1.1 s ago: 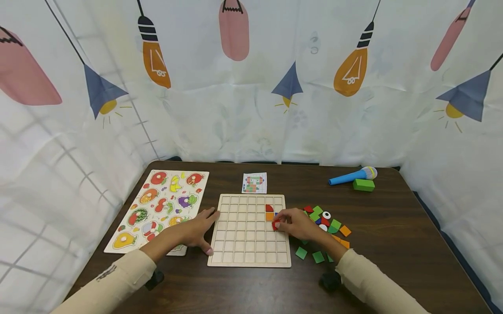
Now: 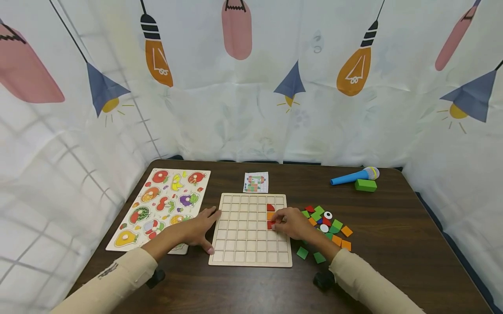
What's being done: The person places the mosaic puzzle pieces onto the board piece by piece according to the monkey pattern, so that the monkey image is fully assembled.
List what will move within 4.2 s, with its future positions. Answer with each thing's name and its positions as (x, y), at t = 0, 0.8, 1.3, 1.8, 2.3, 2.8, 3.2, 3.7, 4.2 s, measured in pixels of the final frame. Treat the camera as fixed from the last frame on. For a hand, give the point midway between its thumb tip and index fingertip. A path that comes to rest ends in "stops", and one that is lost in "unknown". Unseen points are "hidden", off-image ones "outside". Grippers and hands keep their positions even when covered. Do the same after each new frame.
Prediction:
right hand: (264, 228) (265, 227) (274, 222) (298, 221) (315, 223) (320, 224) (323, 225) (332, 226) (338, 227)

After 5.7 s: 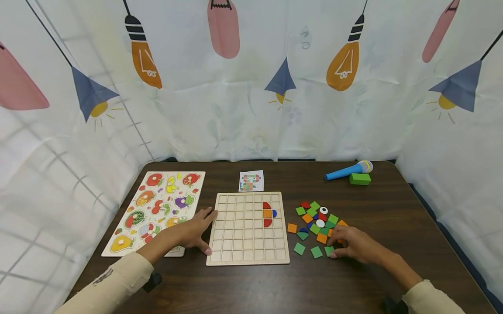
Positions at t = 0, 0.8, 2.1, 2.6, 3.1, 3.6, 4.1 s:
dark green square tile: (329, 251) (328, 245) (274, 224) (266, 222) (258, 223) stops
right hand: (323, 255) (316, 249) (266, 227) (257, 225) (250, 226) stops

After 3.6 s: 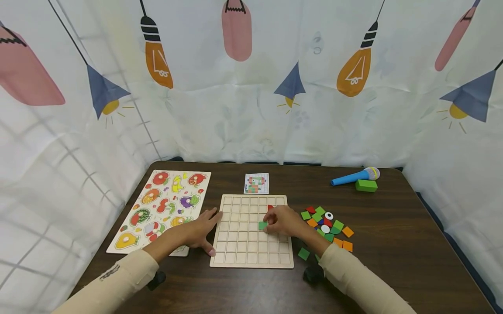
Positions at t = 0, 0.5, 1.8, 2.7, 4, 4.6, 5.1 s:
round white eye tile: (329, 215) (329, 215) hidden (330, 215) (305, 209) (277, 212) (268, 215)
right hand: (256, 229) (256, 229) (311, 214) (323, 216) (297, 212) (268, 213) (258, 217)

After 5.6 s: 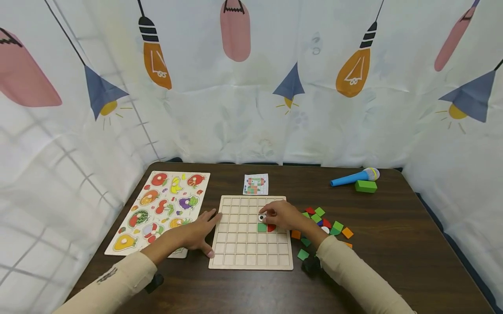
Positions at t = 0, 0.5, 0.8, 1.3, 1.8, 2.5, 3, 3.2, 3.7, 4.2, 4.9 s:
right hand: (253, 219) (255, 220) (255, 221) (254, 221) (270, 214) (301, 215) (319, 214) (318, 213) (314, 213) (314, 213) (310, 211)

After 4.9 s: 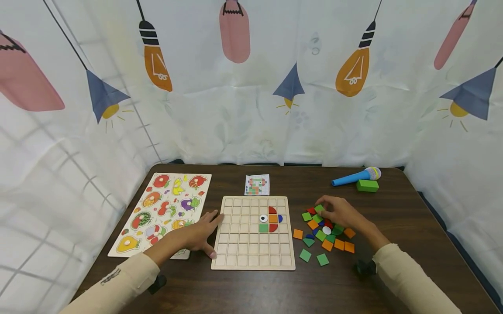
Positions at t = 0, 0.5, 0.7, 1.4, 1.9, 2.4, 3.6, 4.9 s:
light green square tile: (319, 209) (309, 208) (303, 208) (291, 208) (276, 209) (267, 208) stops
right hand: (311, 211) (300, 210) (295, 211) (281, 210) (268, 211) (259, 211) (256, 210) (298, 216)

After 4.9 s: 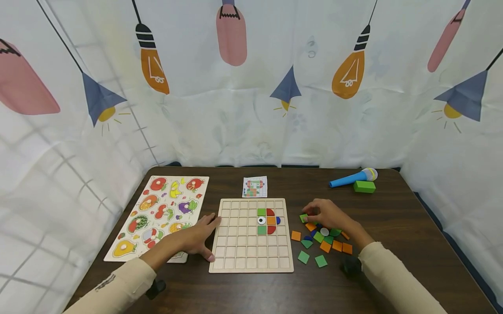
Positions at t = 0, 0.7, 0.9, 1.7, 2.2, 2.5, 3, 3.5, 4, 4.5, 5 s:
light green square tile: (303, 218) (304, 217) (304, 217) (304, 217) (303, 216) (303, 216) (300, 215) (288, 212) (274, 210) (266, 208) (257, 210)
right hand: (296, 218) (295, 220) (295, 220) (296, 220) (296, 219) (295, 220) (291, 217) (278, 216) (265, 212) (256, 210) (249, 212)

